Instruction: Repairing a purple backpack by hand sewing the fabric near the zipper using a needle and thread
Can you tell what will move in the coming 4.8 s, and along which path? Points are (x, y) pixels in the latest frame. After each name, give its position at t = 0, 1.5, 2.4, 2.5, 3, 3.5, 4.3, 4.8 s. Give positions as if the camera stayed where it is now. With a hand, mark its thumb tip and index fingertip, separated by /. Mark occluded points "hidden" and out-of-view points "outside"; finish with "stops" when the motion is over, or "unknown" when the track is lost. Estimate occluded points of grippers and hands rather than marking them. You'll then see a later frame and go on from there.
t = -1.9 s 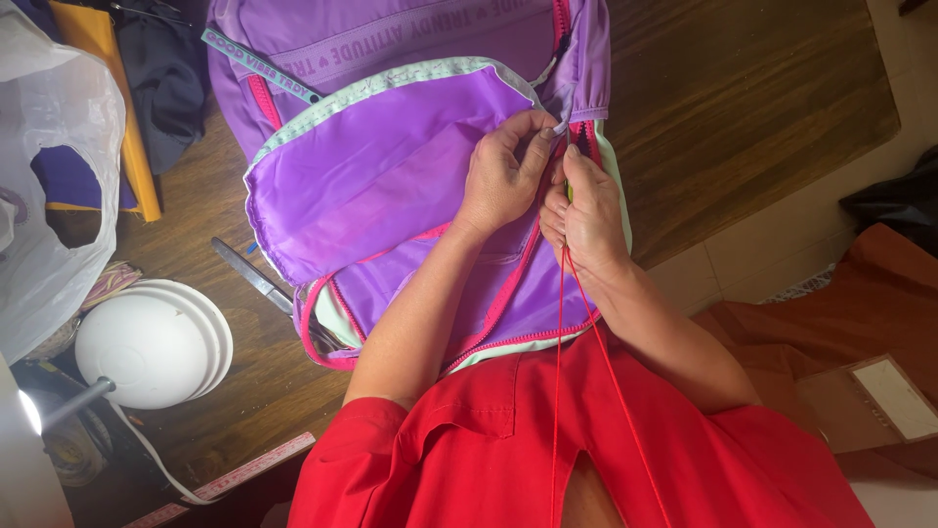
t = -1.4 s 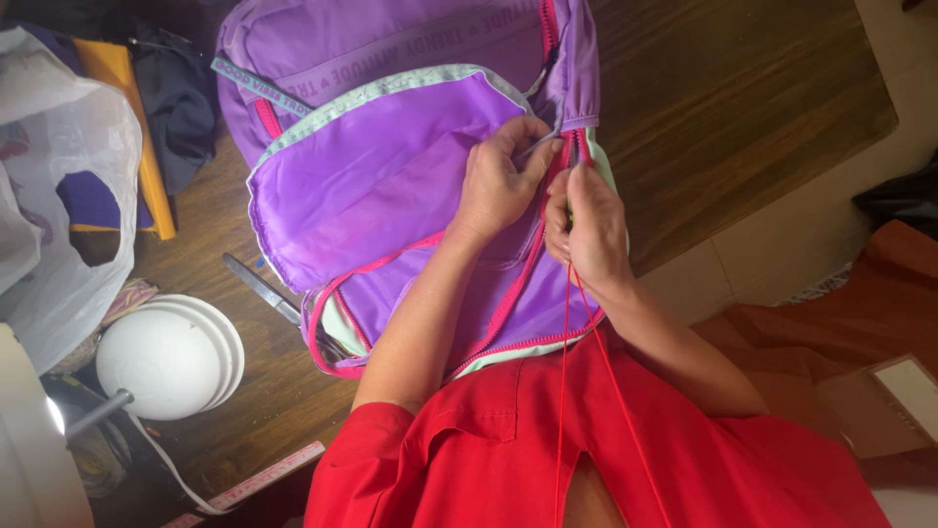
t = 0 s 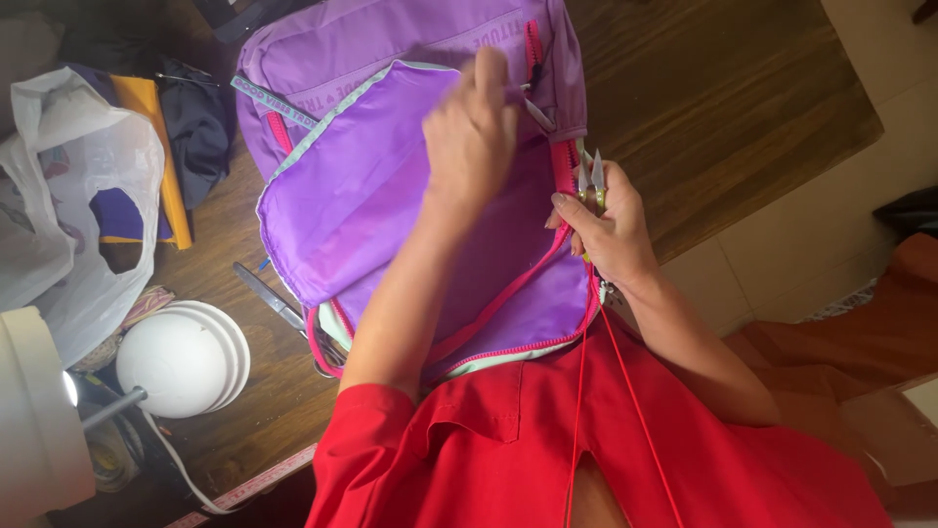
purple backpack: (422, 183) (417, 171) (411, 174) (412, 175) (411, 176) (410, 176) (413, 173) (414, 163)
yellow thread snips on a red cord: (591, 191) (578, 138) (575, 142) (575, 142) (573, 143) (572, 143) (583, 125) (589, 94)
left hand: (499, 108)/(495, 87) (556, 130)/(561, 134) (555, 130)/(560, 136) (554, 131)/(561, 136) (554, 130)/(563, 135) (555, 129)/(562, 134) (552, 129)/(561, 133) (551, 120)/(565, 126)
right hand: (557, 197)/(577, 188) (578, 144)/(593, 135) (565, 148)/(598, 154) (564, 149)/(597, 155) (566, 149)/(594, 156) (564, 147)/(592, 155) (557, 123)/(562, 96) (565, 96)/(571, 99)

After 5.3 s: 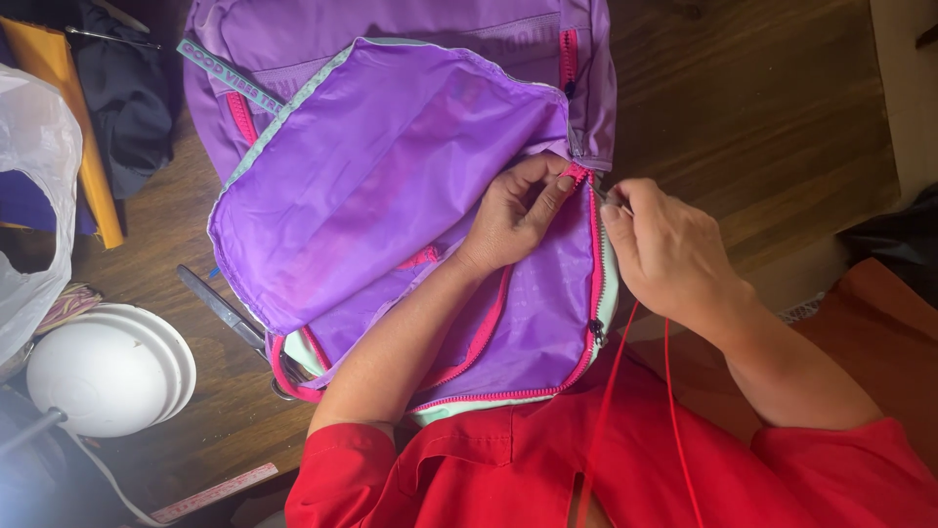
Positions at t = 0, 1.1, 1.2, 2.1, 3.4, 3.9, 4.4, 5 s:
purple backpack: (410, 198) (405, 210) (405, 211) (404, 212) (406, 213) (405, 216) stops
yellow thread snips on a red cord: (613, 201) (608, 178) (607, 178) (615, 180) (624, 197) (607, 177) (632, 210) (609, 181)
left hand: (582, 178)/(590, 177) (580, 182)/(590, 182) (580, 182)/(587, 182) (575, 177)/(588, 176) (565, 179)/(582, 180) (563, 184)/(580, 185) (562, 180)/(579, 184) (569, 178)/(584, 180)
right hand: (613, 210)/(621, 193) (588, 181)/(606, 193) (588, 179)/(606, 193) (592, 178)/(625, 179) (602, 167)/(602, 199) (584, 175)/(621, 196) (602, 175)/(604, 198) (589, 175)/(607, 189)

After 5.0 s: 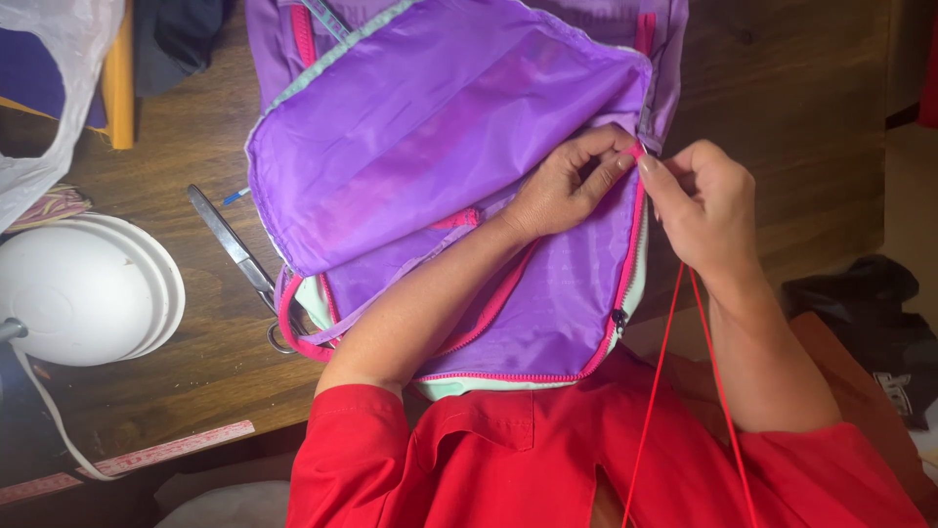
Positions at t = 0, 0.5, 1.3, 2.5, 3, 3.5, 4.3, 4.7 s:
purple backpack: (457, 176) (459, 175) (458, 178) (458, 175) (468, 165) (477, 164) (480, 165) (472, 170)
yellow thread snips on a red cord: (663, 170) (676, 192) (663, 172) (668, 185) (670, 148) (706, 125) (678, 178) (677, 174)
left hand: (639, 155)/(651, 159) (642, 154)/(659, 159) (627, 158)/(643, 163) (632, 157)/(649, 164) (659, 130)/(641, 148) stops
right hand: (645, 161)/(657, 179) (658, 152)/(648, 182) (653, 176)/(651, 182) (656, 166)/(648, 198) (652, 139)/(654, 139) (672, 120)/(662, 131) (682, 183)/(673, 204) (670, 155)/(652, 187)

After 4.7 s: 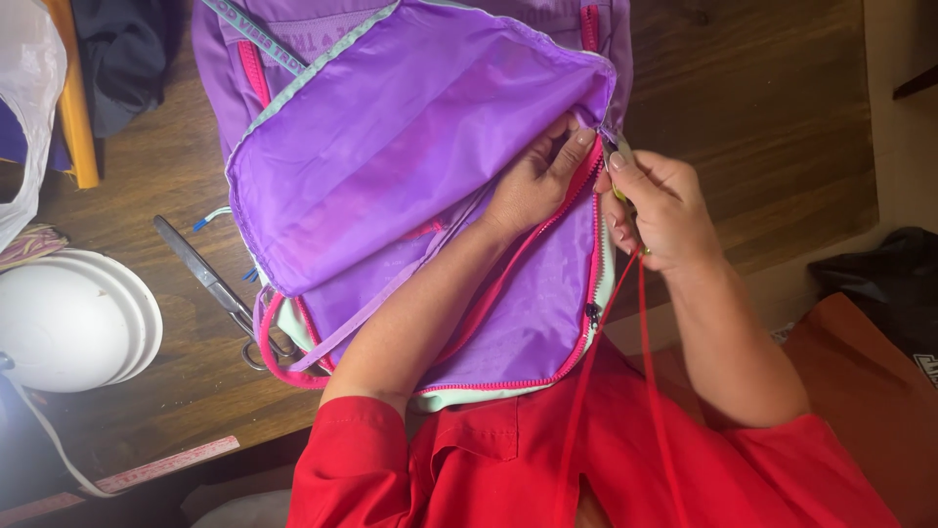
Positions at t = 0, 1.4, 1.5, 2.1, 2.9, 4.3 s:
yellow thread snips on a red cord: (621, 173) (606, 175) (609, 168) (615, 156) (609, 149) (620, 158)
left hand: (593, 133)/(594, 149) (589, 134)/(591, 146) (588, 131)/(590, 144) (588, 130)/(592, 142) (589, 136)/(583, 155) (587, 131)/(566, 156)
right hand: (613, 155)/(599, 188) (609, 177)/(608, 180) (614, 168)/(606, 176) (607, 154)/(599, 180) (598, 149)/(612, 192) (621, 149)/(607, 185)

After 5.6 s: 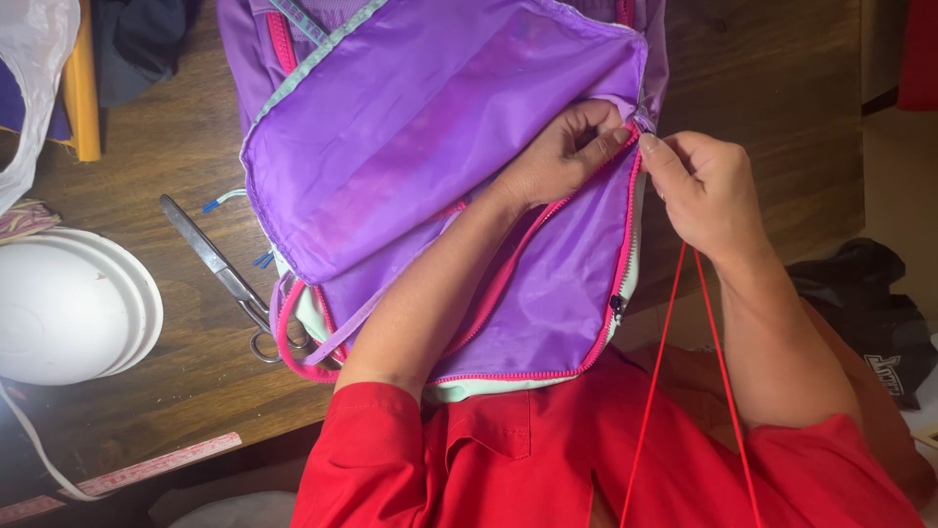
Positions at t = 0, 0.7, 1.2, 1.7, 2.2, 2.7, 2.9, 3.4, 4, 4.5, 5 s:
purple backpack: (443, 170) (444, 171) (441, 163) (479, 121) (481, 115) (453, 140) (454, 139) (452, 137) (444, 135) (450, 132) (442, 138)
yellow thread snips on a red cord: (654, 142) (669, 170) (668, 178) (668, 187) (650, 168) (651, 171) (655, 165) (653, 154) (662, 155) (663, 148) (650, 142)
left hand: (629, 131)/(600, 156) (637, 129)/(631, 146) (632, 125)/(637, 133) (621, 115)/(612, 131) (617, 115)/(619, 130) (632, 118)/(619, 133) (632, 118)/(620, 137) (639, 116)/(627, 131) (627, 128)/(621, 135) stops
right hand: (646, 139)/(660, 188) (653, 130)/(641, 172) (648, 141)/(641, 169) (673, 180)/(643, 185) (639, 161)/(635, 176) (650, 159)/(634, 181) (650, 152)/(633, 173) (644, 148)/(631, 168) (654, 158)/(661, 170) (685, 123)/(672, 150) (659, 143)/(658, 164)

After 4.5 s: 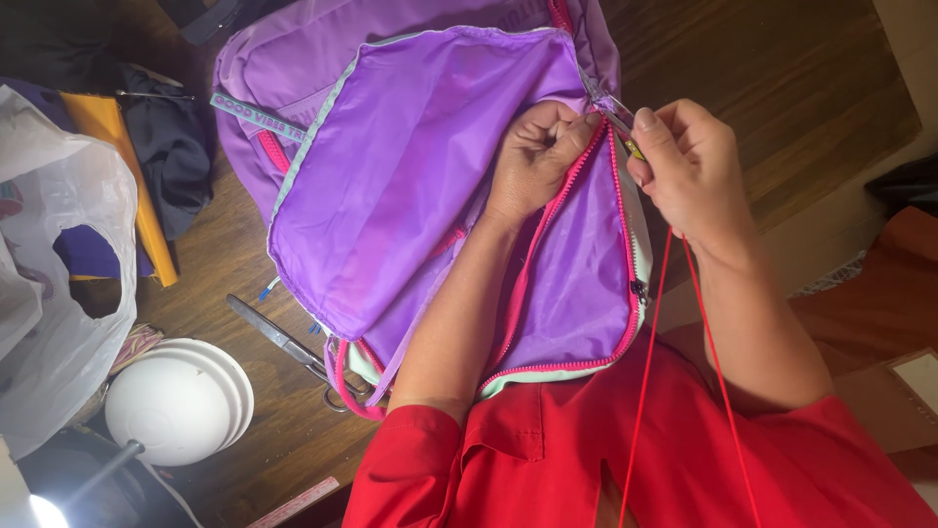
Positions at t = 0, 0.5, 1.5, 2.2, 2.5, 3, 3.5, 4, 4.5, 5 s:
purple backpack: (432, 179) (428, 185) (423, 189) (421, 187) (423, 185) (442, 160) (440, 164) (437, 193) (432, 180) (447, 172)
yellow thread snips on a red cord: (627, 135) (612, 134) (624, 138) (643, 144) (627, 141) (601, 150) (742, 169) (886, 172) (666, 118) (635, 122)
left hand: (599, 123)/(595, 128) (594, 124)/(592, 126) (598, 123)/(596, 129) (583, 123)/(582, 138) (591, 119)/(593, 121) (582, 110)/(579, 147) (573, 116)/(574, 146) (583, 121)/(581, 148) (591, 104)/(587, 103) (587, 85)/(594, 91)
right hand: (639, 107)/(638, 134) (617, 134)/(629, 150) (613, 120)/(613, 149) (624, 112)/(633, 155) (621, 123)/(620, 165) (563, 167)/(595, 151) (692, 202)/(716, 199) (798, 152)/(849, 161) (625, 112)/(622, 121) (591, 137)/(590, 136)

